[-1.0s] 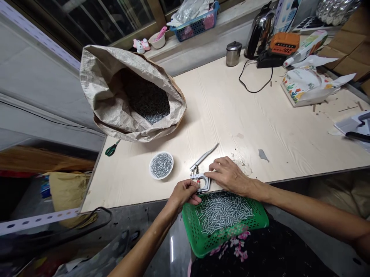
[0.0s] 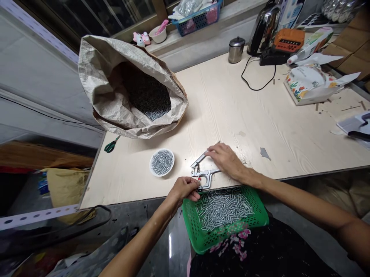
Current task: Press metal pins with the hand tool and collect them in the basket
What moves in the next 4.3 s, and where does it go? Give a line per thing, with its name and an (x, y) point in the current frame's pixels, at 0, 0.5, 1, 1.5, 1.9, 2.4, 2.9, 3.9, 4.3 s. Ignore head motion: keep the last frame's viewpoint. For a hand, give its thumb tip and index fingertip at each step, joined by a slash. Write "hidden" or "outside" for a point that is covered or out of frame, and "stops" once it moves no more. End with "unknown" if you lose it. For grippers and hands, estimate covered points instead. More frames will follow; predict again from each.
silver hand press pliers: (204, 170) (204, 170) (205, 170) (215, 165) (216, 162) (205, 168) (202, 168) stops
left hand: (203, 183)/(200, 187) (204, 182)/(200, 186) (203, 182)/(200, 188) (220, 172)/(218, 155) (219, 162)/(216, 165) (190, 170)/(189, 175) (196, 178)/(194, 184) (163, 165)/(166, 162) (163, 163)/(166, 162)
right hand: (212, 158)/(204, 157) (210, 159)/(207, 149) (223, 174)/(209, 156) (225, 175)/(216, 155) (218, 162)/(222, 163) (223, 168)/(218, 156) (213, 168)/(213, 169) stops

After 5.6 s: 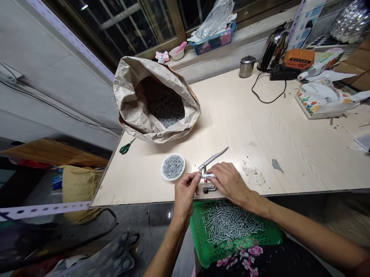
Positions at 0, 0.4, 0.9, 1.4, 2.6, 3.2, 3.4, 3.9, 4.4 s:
silver hand press pliers: (209, 171) (212, 174) (211, 175) (211, 178) (222, 173) (225, 169) (218, 173) (212, 172) (220, 164)
small metal pin: (201, 176) (204, 184) (204, 185) (207, 189) hidden hidden hidden hidden hidden
left hand: (202, 175)/(202, 175) (205, 182)/(204, 186) (205, 183)/(205, 187) (211, 189)/(203, 195) (225, 182)/(224, 167) (228, 173)/(227, 171) (217, 174)/(215, 161) (193, 183)/(195, 187) (205, 181)/(207, 182)
right hand: (211, 176)/(208, 173) (230, 174)/(229, 177) (233, 175)/(229, 177) (230, 176)/(233, 180) (231, 182)/(225, 166) (228, 171)/(230, 170) (231, 180)/(224, 164) (225, 173)/(228, 176) (234, 165)/(232, 167)

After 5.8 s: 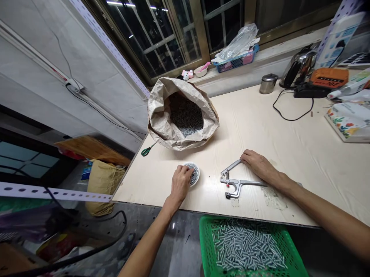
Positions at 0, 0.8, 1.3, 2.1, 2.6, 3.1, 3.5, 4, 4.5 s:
small metal pin: hidden hidden (216, 180) (208, 185) (214, 187) (219, 188) (223, 189) (223, 190) (226, 199)
left hand: (191, 173)/(194, 170) (195, 170)/(196, 171) (216, 177)/(216, 178) (209, 187)/(209, 186) (198, 192)/(203, 191) (217, 191)/(218, 192) (223, 189)/(223, 189) (228, 192)/(223, 197) (230, 200)/(227, 204)
right hand: (243, 159)/(245, 165) (231, 164)/(224, 161) (217, 178)/(214, 178) (208, 184)/(208, 185) (196, 173)/(189, 171) (251, 181)/(250, 184) (249, 183)/(250, 188) (248, 184)/(249, 189) (247, 186)/(250, 192)

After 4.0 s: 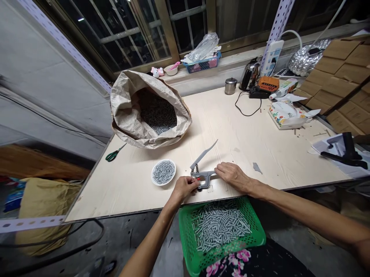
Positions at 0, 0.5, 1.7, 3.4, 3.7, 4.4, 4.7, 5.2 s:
silver hand press pliers: (204, 172) (205, 176) (207, 179) (204, 177) (203, 178) (202, 179) (205, 170) (206, 170)
small metal pin: (198, 182) (201, 189) (203, 193) hidden hidden hidden hidden hidden
left hand: (202, 183)/(199, 188) (205, 190)/(202, 193) (206, 192)/(201, 197) (211, 194)/(213, 189) (205, 195)/(209, 186) (198, 188)/(194, 193) (186, 192)/(186, 196) (167, 168)/(170, 168)
right hand: (218, 171)/(219, 176) (218, 174)/(221, 179) (223, 181)/(213, 162) (212, 158)/(212, 164) unknown

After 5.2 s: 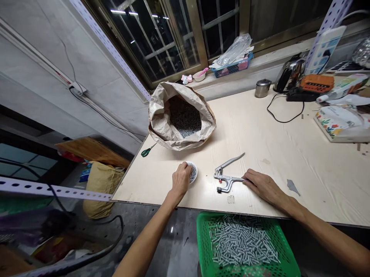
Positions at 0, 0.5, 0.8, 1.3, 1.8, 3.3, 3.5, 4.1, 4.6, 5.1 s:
silver hand press pliers: (228, 176) (228, 176) (227, 179) (227, 178) (226, 180) (226, 187) (227, 188) (236, 181) (235, 180) (224, 187)
small metal pin: hidden hidden (215, 187) (219, 187) (220, 193) (220, 200) (220, 200) hidden hidden hidden
left hand: (190, 169)/(192, 169) (193, 169)/(194, 172) (215, 186)/(214, 191) (221, 188)/(218, 191) (223, 195)/(218, 196) (223, 201)/(218, 203) (224, 200)/(218, 204) (238, 192)/(238, 174) (237, 186)/(238, 178) (213, 193)/(209, 199)
right hand: (245, 180)/(244, 182) (244, 180)/(244, 182) (247, 181)/(246, 185) (247, 181)/(247, 186) (228, 189)/(223, 189) (244, 198)/(232, 168) (244, 196)/(235, 172) (245, 194)/(240, 178) (242, 187)/(240, 176) (238, 195)/(238, 192)

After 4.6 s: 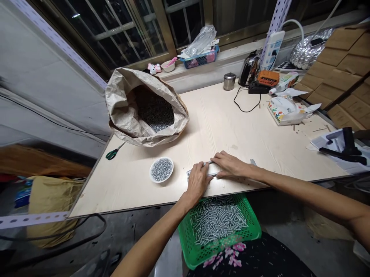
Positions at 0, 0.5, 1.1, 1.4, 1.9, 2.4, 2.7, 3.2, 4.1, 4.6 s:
silver hand press pliers: (209, 169) (200, 178) (200, 172) (205, 158) (207, 160) (204, 166) (204, 167) (203, 166) stops
small metal pin: hidden hidden hidden hidden hidden hidden hidden (180, 174) (194, 174) (194, 176)
left hand: (211, 174)/(211, 167) (190, 186)/(187, 192) (187, 178)/(188, 182) (194, 178)/(196, 177) (206, 205)/(207, 203) (150, 170)/(152, 172) (148, 174)/(152, 174) (178, 174)/(179, 173) (195, 172)/(194, 176) (197, 174)/(194, 177)
right hand: (215, 174)/(213, 165) (212, 182)/(212, 179) (211, 173)/(212, 175) (218, 159)/(218, 161) (218, 160)/(218, 163) (214, 166)/(214, 170) (214, 167)/(214, 170) (208, 166)/(213, 171) stops

